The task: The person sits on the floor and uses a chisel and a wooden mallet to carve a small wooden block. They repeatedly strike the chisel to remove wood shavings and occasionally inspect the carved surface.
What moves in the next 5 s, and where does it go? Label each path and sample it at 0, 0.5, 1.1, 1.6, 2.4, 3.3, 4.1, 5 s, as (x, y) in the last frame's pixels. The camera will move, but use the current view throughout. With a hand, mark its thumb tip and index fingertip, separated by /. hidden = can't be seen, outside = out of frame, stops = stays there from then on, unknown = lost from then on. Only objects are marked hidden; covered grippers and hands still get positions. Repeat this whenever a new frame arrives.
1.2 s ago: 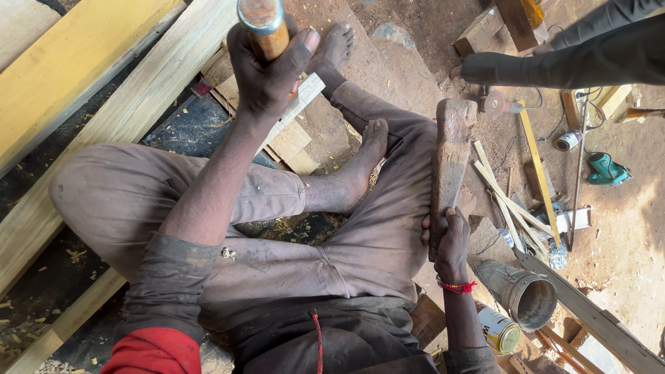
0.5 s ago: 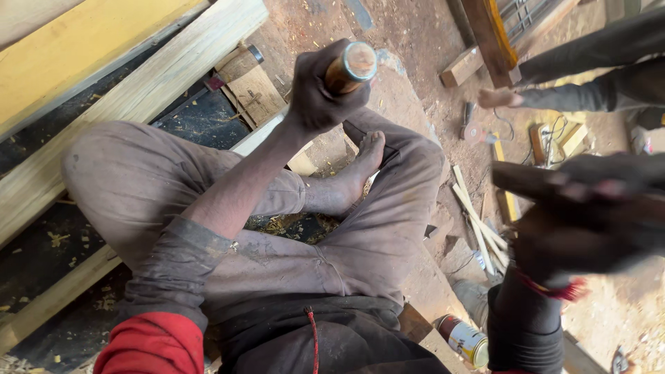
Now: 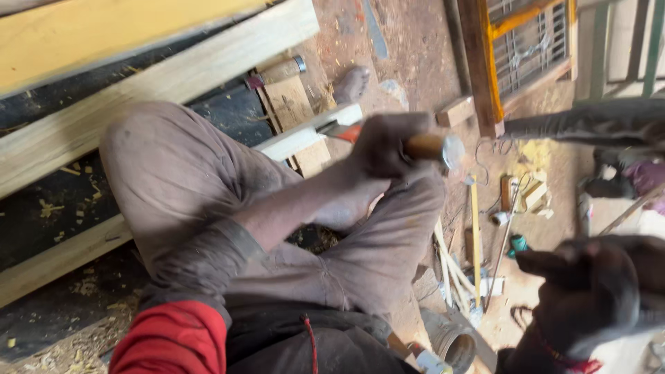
chisel with wooden handle and orange blade label: (393, 141) (397, 148) (381, 120) (366, 60) (371, 59) (393, 131) (393, 134) (386, 135)
wooden mallet: (618, 272) (615, 287) (590, 243) (594, 259) (585, 257) (608, 219) (595, 221) (580, 190)
left hand: (432, 157)/(422, 145) (440, 168)/(424, 152) (419, 124)/(404, 128) (398, 68)/(395, 51) (401, 66)/(395, 56) (438, 139)/(421, 124) (433, 147)/(412, 131) (421, 146)/(408, 135)
right hand: (594, 257)/(578, 258) (490, 261)/(509, 261) (493, 257)/(494, 255) (533, 258)/(550, 242) (513, 259)/(533, 244) (508, 202)/(535, 181) (515, 227)/(527, 216) (453, 206)/(476, 188)

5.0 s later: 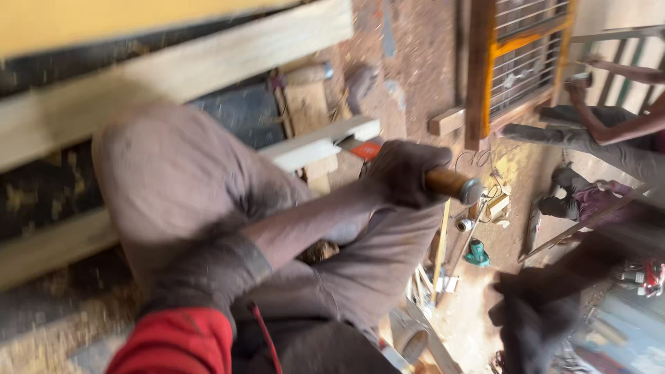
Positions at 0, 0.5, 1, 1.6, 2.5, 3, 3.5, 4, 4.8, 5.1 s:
chisel with wooden handle and orange blade label: (409, 167) (409, 158) (392, 152) (361, 126) (292, 20) (410, 68) (350, 49) (360, 61) (354, 69) (362, 86)
wooden mallet: (592, 249) (500, 226) (444, 233) (484, 209) (428, 232) (438, 220) (439, 223) (442, 221) (458, 225) (525, 294)
left hand: (444, 184)/(432, 172) (437, 190)/(426, 177) (423, 170)/(404, 155) (392, 134)/(367, 130) (343, 62)/(325, 3) (420, 69)/(415, 55) (379, 50)/(359, 11) (384, 75)/(370, 26) (376, 89)/(362, 27) (380, 118)/(381, 76)
right hand: (464, 243)/(488, 228) (435, 259)/(462, 247) (406, 253)/(411, 255) (391, 217)/(378, 206) (403, 245)/(403, 243) (407, 235)/(402, 239) (411, 234)/(404, 240) (413, 233)/(406, 239) (420, 238)/(416, 242) (454, 250)/(460, 249)

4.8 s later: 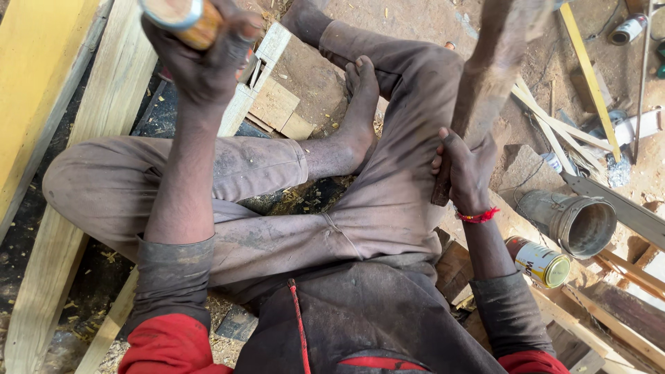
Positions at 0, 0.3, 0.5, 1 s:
chisel with wooden handle and orange blade label: (213, 37) (249, 39) (261, 30) (221, 21)
wooden mallet: (488, 83) (615, 121) (486, 78) (565, 93)
left hand: (247, 36)/outside (299, 47)/(255, 11) (309, 33)/outside (271, 15)/outside
right hand: (446, 130)/(448, 136) (469, 128)/(485, 118) (404, 118)/(449, 64) (499, 103)/(632, 46)

